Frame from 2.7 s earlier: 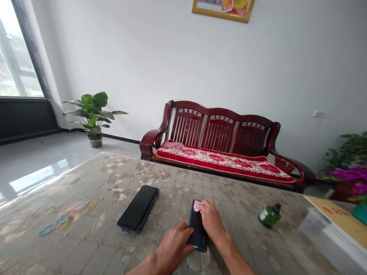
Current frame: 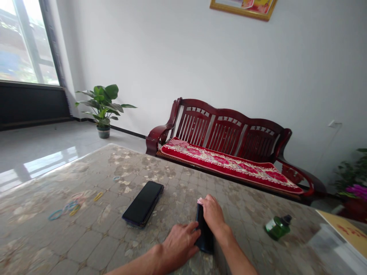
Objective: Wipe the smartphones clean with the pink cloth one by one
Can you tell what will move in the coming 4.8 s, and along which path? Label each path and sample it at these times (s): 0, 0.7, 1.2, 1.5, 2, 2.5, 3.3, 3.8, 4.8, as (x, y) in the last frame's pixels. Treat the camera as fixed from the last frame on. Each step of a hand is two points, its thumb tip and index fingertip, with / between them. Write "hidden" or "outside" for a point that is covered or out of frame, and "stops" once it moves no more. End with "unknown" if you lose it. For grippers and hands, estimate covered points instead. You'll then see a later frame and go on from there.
small pink cloth: (200, 201) (204, 211) (204, 212) (204, 205) (204, 210) (208, 211) (208, 210) (209, 211) (207, 214)
right hand: (203, 202)/(198, 205) (208, 212)/(202, 214) (207, 211)/(201, 214) (207, 205)/(203, 208) (209, 220)/(200, 207) (212, 221)/(203, 212) (212, 209)/(206, 202) (210, 211)/(211, 205) (213, 220)/(203, 216)

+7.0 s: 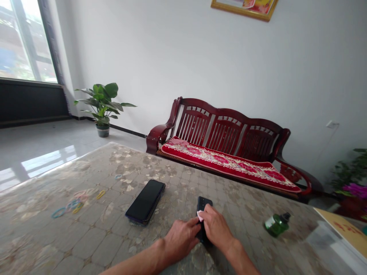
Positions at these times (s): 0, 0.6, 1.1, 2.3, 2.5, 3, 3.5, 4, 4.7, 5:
small pink cloth: (200, 215) (200, 220) (208, 213) (206, 221) (209, 215) (220, 211) (223, 210) (222, 210) (217, 217) (201, 221)
left hand: (197, 242)/(200, 236) (197, 243)/(197, 238) (197, 241)/(197, 239) (197, 241)/(198, 237) (196, 241)/(197, 236) (194, 239)/(204, 229) (198, 225)/(210, 213) (193, 225)/(197, 202) (186, 223)/(194, 204) (187, 223)/(194, 205)
right hand: (205, 216)/(198, 220) (207, 224)/(199, 227) (215, 217)/(205, 216) (213, 225)/(202, 220) (213, 221)/(206, 213) (222, 214)/(220, 208) (224, 214)/(222, 207) (224, 213)/(221, 208) (221, 223)/(213, 219) (207, 223)/(201, 223)

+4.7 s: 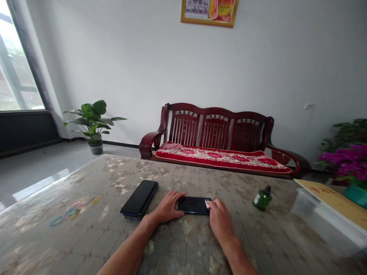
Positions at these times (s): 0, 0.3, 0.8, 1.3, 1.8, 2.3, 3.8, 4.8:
small pink cloth: (208, 203) (193, 209) (195, 207) (195, 204) (194, 199) (191, 198) (198, 208) (206, 210)
right hand: (212, 207)/(205, 206) (199, 209)/(193, 211) (200, 208)/(194, 208) (199, 204)/(193, 205) (198, 200)/(193, 203) (195, 199)/(190, 202) (201, 209)/(195, 211) (208, 211)/(202, 211)

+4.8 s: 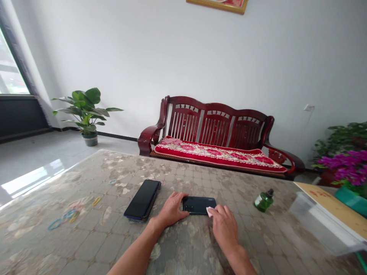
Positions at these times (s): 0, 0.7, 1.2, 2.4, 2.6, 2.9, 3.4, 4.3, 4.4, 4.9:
small pink cloth: (210, 211) (202, 211) (212, 200) (202, 200) (194, 201) (207, 193) (211, 193) (209, 192) (204, 194) (206, 195)
left hand: (185, 213)/(189, 198) (185, 213)/(189, 197) (185, 212)/(189, 200) (185, 213)/(189, 200) (186, 213)/(189, 199) (186, 213)/(187, 194) (188, 217)/(185, 201) (183, 201)/(184, 198) stops
right hand: (212, 213)/(206, 212) (207, 214)/(201, 213) (217, 202)/(211, 201) (204, 202)/(199, 203) (198, 202)/(193, 205) (210, 197)/(205, 193) (213, 195)/(211, 192) (213, 197)/(207, 192) (207, 198)/(201, 193) (209, 198)/(204, 195)

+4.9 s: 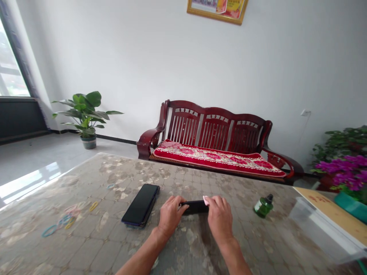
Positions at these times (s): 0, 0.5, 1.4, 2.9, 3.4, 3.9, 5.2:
dark blue smartphone: (195, 207) (196, 208) (194, 208) (200, 202) (198, 200) (196, 210) (198, 222)
small pink cloth: (206, 200) (210, 200) (199, 202) (215, 202) (205, 206) (207, 201) (203, 202)
left hand: (185, 205)/(184, 205) (185, 206)/(185, 207) (186, 207)/(185, 208) (202, 199)/(201, 201) (196, 192)/(195, 192) (196, 194)/(193, 197) (194, 219)/(198, 203)
right hand: (209, 203)/(203, 200) (213, 203)/(206, 200) (204, 205)/(198, 201) (216, 201)/(211, 198) (206, 204)/(201, 203) (209, 204)/(207, 199) (204, 206)/(203, 201)

